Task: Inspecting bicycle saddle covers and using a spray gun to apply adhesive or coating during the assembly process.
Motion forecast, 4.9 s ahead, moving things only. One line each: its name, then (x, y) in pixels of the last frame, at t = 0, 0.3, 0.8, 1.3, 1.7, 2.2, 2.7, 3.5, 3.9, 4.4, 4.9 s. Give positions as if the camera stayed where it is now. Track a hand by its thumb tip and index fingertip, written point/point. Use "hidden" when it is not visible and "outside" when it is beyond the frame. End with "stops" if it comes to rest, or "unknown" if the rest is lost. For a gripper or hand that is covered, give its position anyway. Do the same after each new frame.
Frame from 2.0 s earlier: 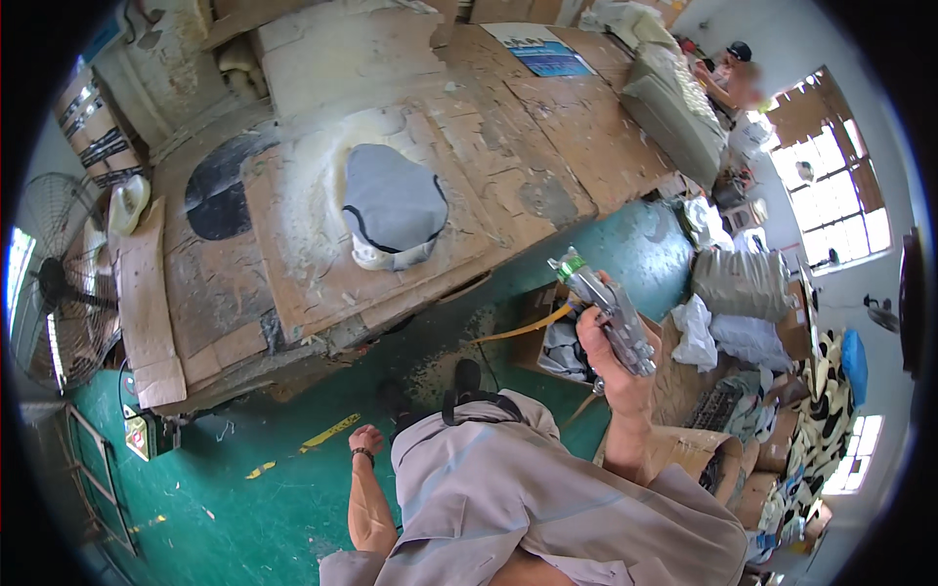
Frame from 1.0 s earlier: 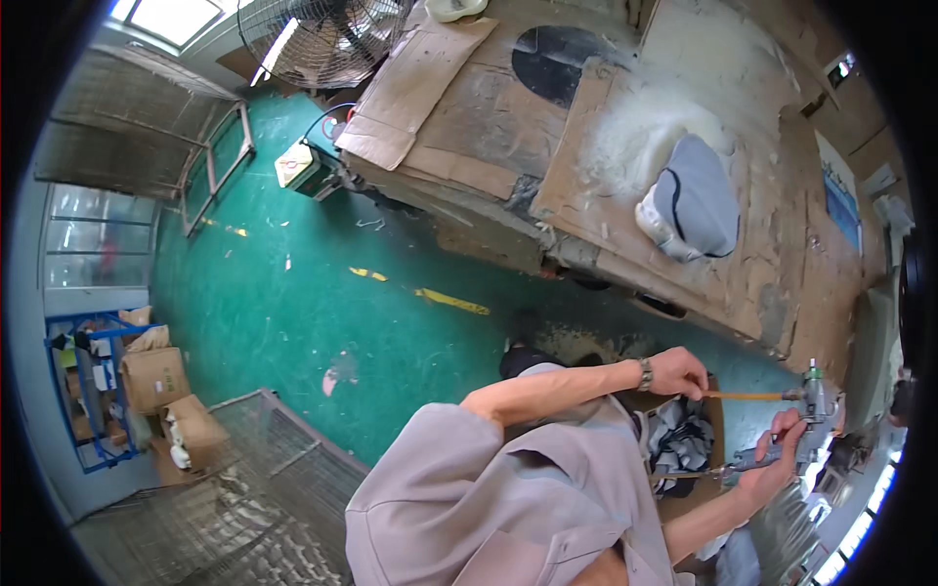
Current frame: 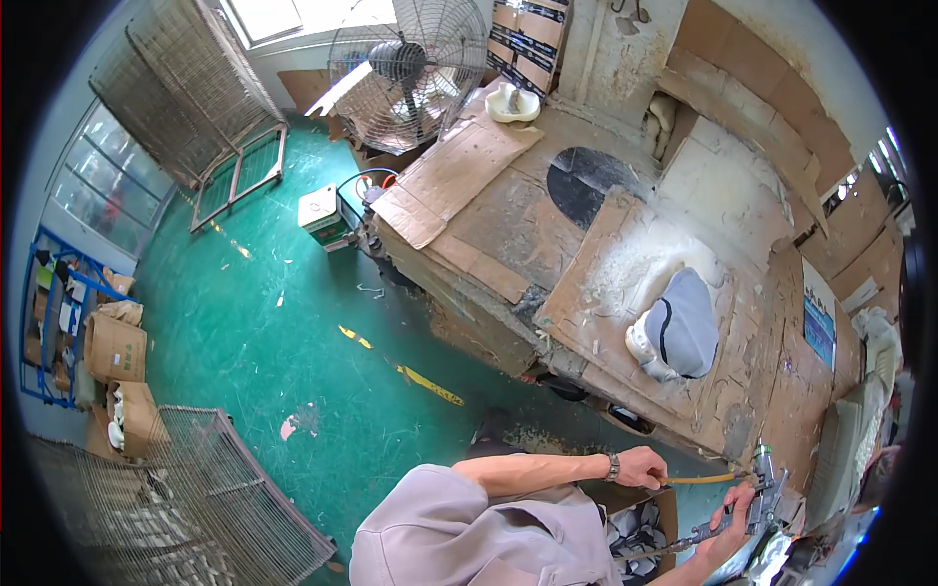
metal spray gun with green collar: (759, 498) (756, 490) (767, 504) (764, 503) (762, 503) (751, 506) (730, 512) (692, 499) (656, 517) (667, 563) (725, 567)
orange hose: (696, 479) (693, 476) (700, 482) (686, 474) (697, 480) (710, 483) (695, 470) (667, 432) (640, 431) (659, 481) (725, 507)
left hand: (655, 488)/(659, 481) (649, 483)/(654, 480) (643, 487)/(650, 483) (648, 479)/(656, 472) (638, 469)/(650, 458) (514, 425)/(514, 418) (473, 435)/(473, 433) (480, 423)/(482, 423) (468, 426)/(471, 425) (476, 424)/(480, 423) (658, 345)/(663, 332)

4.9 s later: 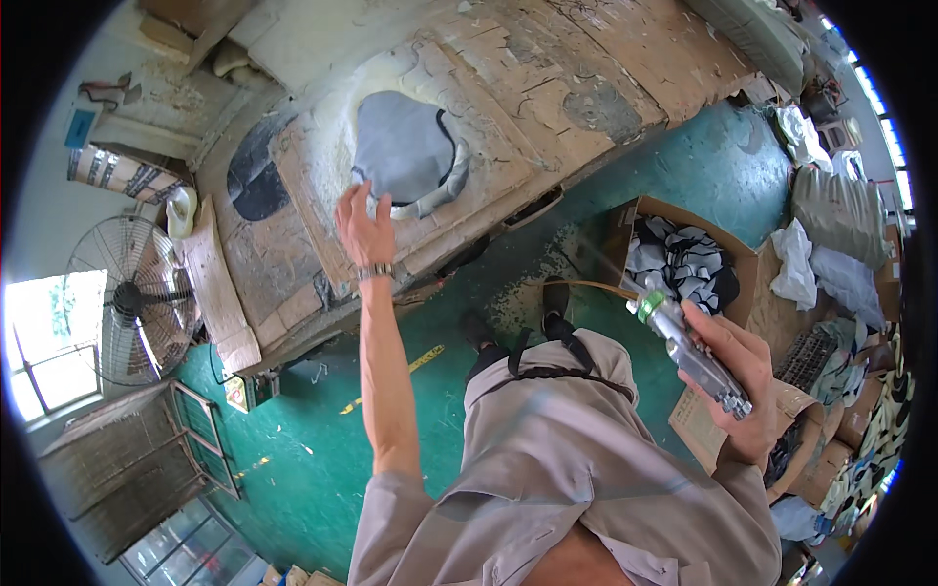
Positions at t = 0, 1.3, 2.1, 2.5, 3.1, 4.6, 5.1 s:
metal spray gun with green collar: (689, 352) (674, 223) (739, 290) (717, 294) (685, 250) (761, 261) (677, 391)
orange hose: (589, 284) (545, 188) (663, 221) (657, 221) (614, 184) (665, 200) (565, 304)
grey saddle cover with black trim: (402, 146) (402, 146) (400, 143) (404, 139) (402, 142) (520, 50) (520, 50)
left hand: (386, 205)/(374, 193) (367, 278)/(359, 264) (372, 180)/(368, 175) (373, 173)/(368, 167) (370, 173)/(367, 165) (404, 190)/(380, 168) (440, 300)/(427, 288)
right hand: (685, 373)/(686, 303) (691, 245)/(653, 187) (760, 305)/(725, 251) (727, 313)/(701, 240) (711, 287)/(668, 204) (757, 300)/(747, 220) (675, 428)/(679, 342)

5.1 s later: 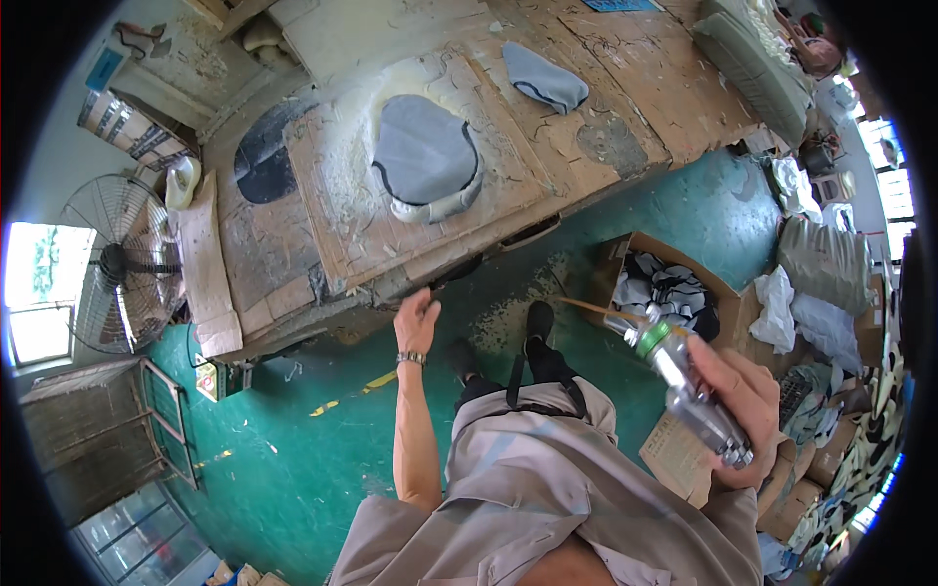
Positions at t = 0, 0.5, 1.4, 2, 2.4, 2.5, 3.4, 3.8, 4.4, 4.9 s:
metal spray gun with green collar: (689, 388) (538, 491) (505, 559) (711, 398) (748, 293) (734, 308) (760, 283) (756, 300) (739, 200) (726, 215)
orange hose: (589, 306) (436, 403) (439, 464) (629, 328) (665, 249) (669, 240) (673, 231) (701, 242) (637, 167) (657, 169)
grey saddle cover with black trim: (425, 149) (425, 149) (425, 149) (425, 149) (425, 149) (425, 149) (425, 149) (425, 149) (412, 143) (461, 35)
left hand: (434, 310)/(422, 296) (421, 419)/(424, 418) (430, 405)/(433, 402) (439, 373)/(439, 371) (457, 381)/(455, 379) (462, 387)/(460, 386) (400, 198)/(395, 187) (400, 189)/(389, 174) (400, 188)/(396, 180) (459, 13)/(442, 12)
right hand: (688, 421)/(690, 345) (540, 508)/(544, 446) (519, 567)/(505, 531) (711, 420)/(712, 359) (744, 320)/(737, 255) (741, 327)/(729, 262) (778, 296)/(754, 247) (762, 332)/(751, 256) (754, 226)/(725, 172) (729, 245)/(723, 178)

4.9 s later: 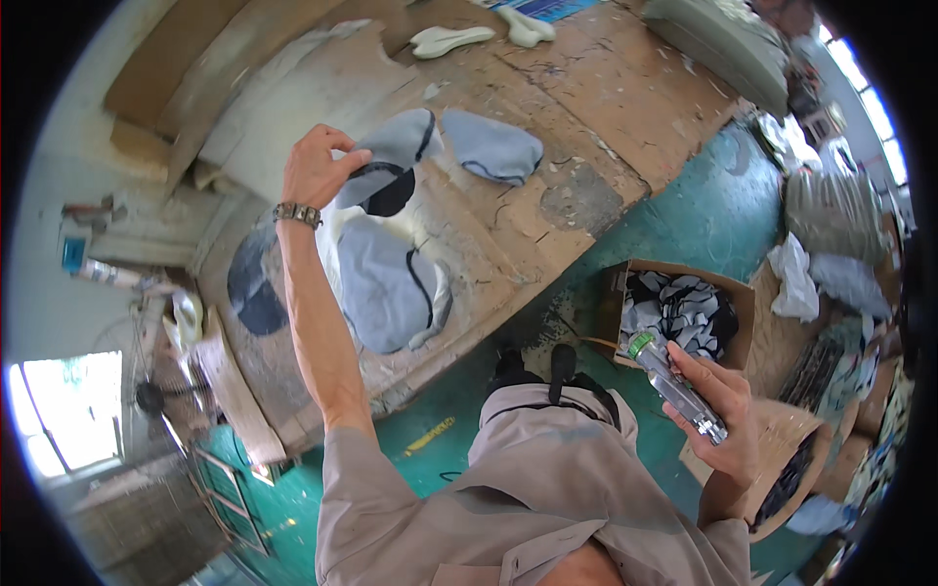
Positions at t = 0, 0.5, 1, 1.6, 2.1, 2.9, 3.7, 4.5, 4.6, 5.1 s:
metal spray gun with green collar: (674, 385) (691, 400) (699, 414) (702, 468) (564, 584) outside outside (644, 528) (642, 527) (614, 545)
orange hose: (598, 341) (647, 346) (661, 358) (622, 424) (493, 530) (378, 575) (460, 558) (571, 488) (572, 486) (532, 508)
grey saddle cover with black trim: (387, 155) (533, 58) (483, 148) stops
left hand: (366, 154)/(351, 152) (528, 69)/(506, 62) (531, 294)/(523, 277) (490, 475)/(489, 473) (456, 457)/(457, 454) (457, 469)/(459, 464) (383, 325)/(366, 308) (367, 327)/(353, 304) (371, 359)/(354, 341) (419, 437)/(412, 429)
right hand: (676, 412)/(676, 344) (692, 429)/(704, 368) (703, 445)/(702, 380) (696, 482)/(696, 439) (573, 583)/(553, 566) outside outside (643, 542)/(646, 505) (639, 540)/(637, 506) (617, 547)/(606, 526)

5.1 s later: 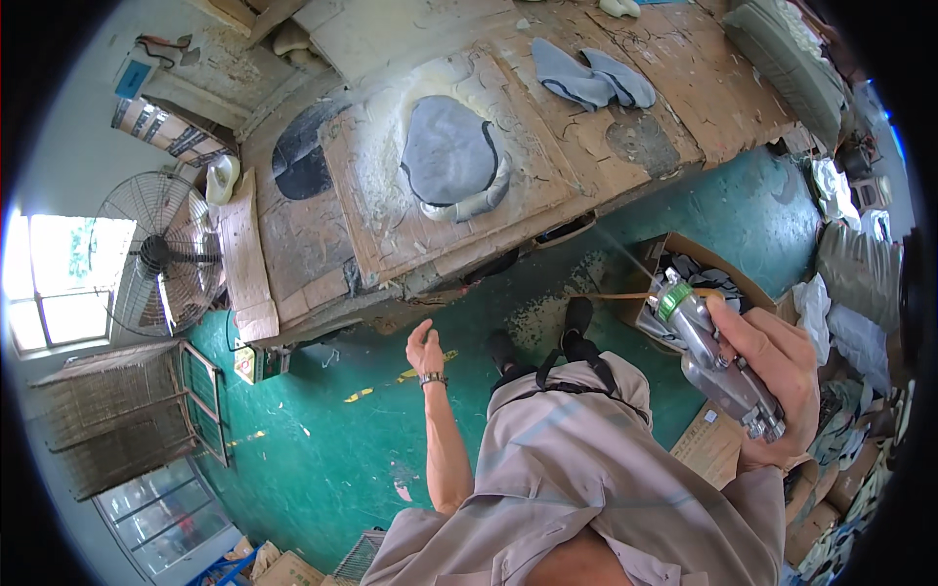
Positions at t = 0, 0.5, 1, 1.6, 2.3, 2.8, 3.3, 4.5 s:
metal spray gun with green collar: (715, 359) (707, 398) (756, 355) (756, 341) (716, 341) (615, 428) (475, 478) (721, 425)
orange hose: (619, 296) (643, 298) (722, 273) (724, 275) (615, 277) (502, 347) (402, 386) (637, 353)
grey saddle cover with black trim: (447, 151) (447, 151) (454, 141) (604, 121) stops
left hand: (432, 331)/(428, 321) (422, 203)/(412, 185) (419, 153)/(415, 147) (599, 156)/(591, 130) (463, 383)/(464, 388) (468, 369)/(469, 367) (461, 378)/(463, 376) (435, 186)/(418, 173)
right hand: (708, 383)/(717, 302) (704, 417)/(706, 333) (748, 392)/(765, 308) (749, 368)/(764, 305) (720, 375)/(714, 295) (619, 443)/(622, 362) (488, 491)/(459, 433) (711, 464)/(730, 382)

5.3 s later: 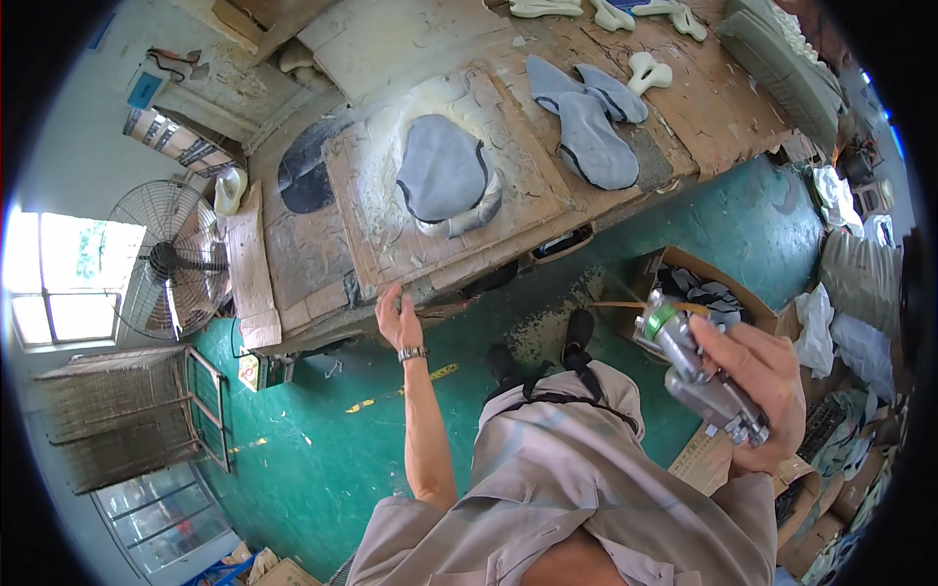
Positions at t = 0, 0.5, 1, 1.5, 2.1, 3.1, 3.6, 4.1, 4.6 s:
metal spray gun with green collar: (701, 374) (696, 382) (738, 352) (755, 354) (764, 339) (587, 438) (442, 471) (367, 511) (468, 524)
orange hose: (616, 305) (623, 296) (674, 277) (736, 291) (725, 264) (508, 336) (379, 368) (336, 420) (419, 425)
grey saddle cover with black trim: (441, 167) (441, 167) (450, 160) (628, 65) (676, 168) (648, 174) stops
left hand: (408, 297)/(399, 286) (422, 213)/(412, 196) (420, 165)/(416, 158) (607, 70)/(603, 57) (645, 218)/(646, 211) (466, 383)/(468, 380) (449, 400)/(453, 398) (452, 384)/(455, 381) (416, 256)/(406, 244)
right hand: (697, 396)/(707, 312) (690, 406)/(694, 337) (729, 392)/(741, 303) (752, 380)/(766, 320) (764, 380)/(768, 306) (592, 465)/(574, 380) (460, 481)/(425, 419) (393, 526)/(339, 472) (485, 546)/(458, 489)

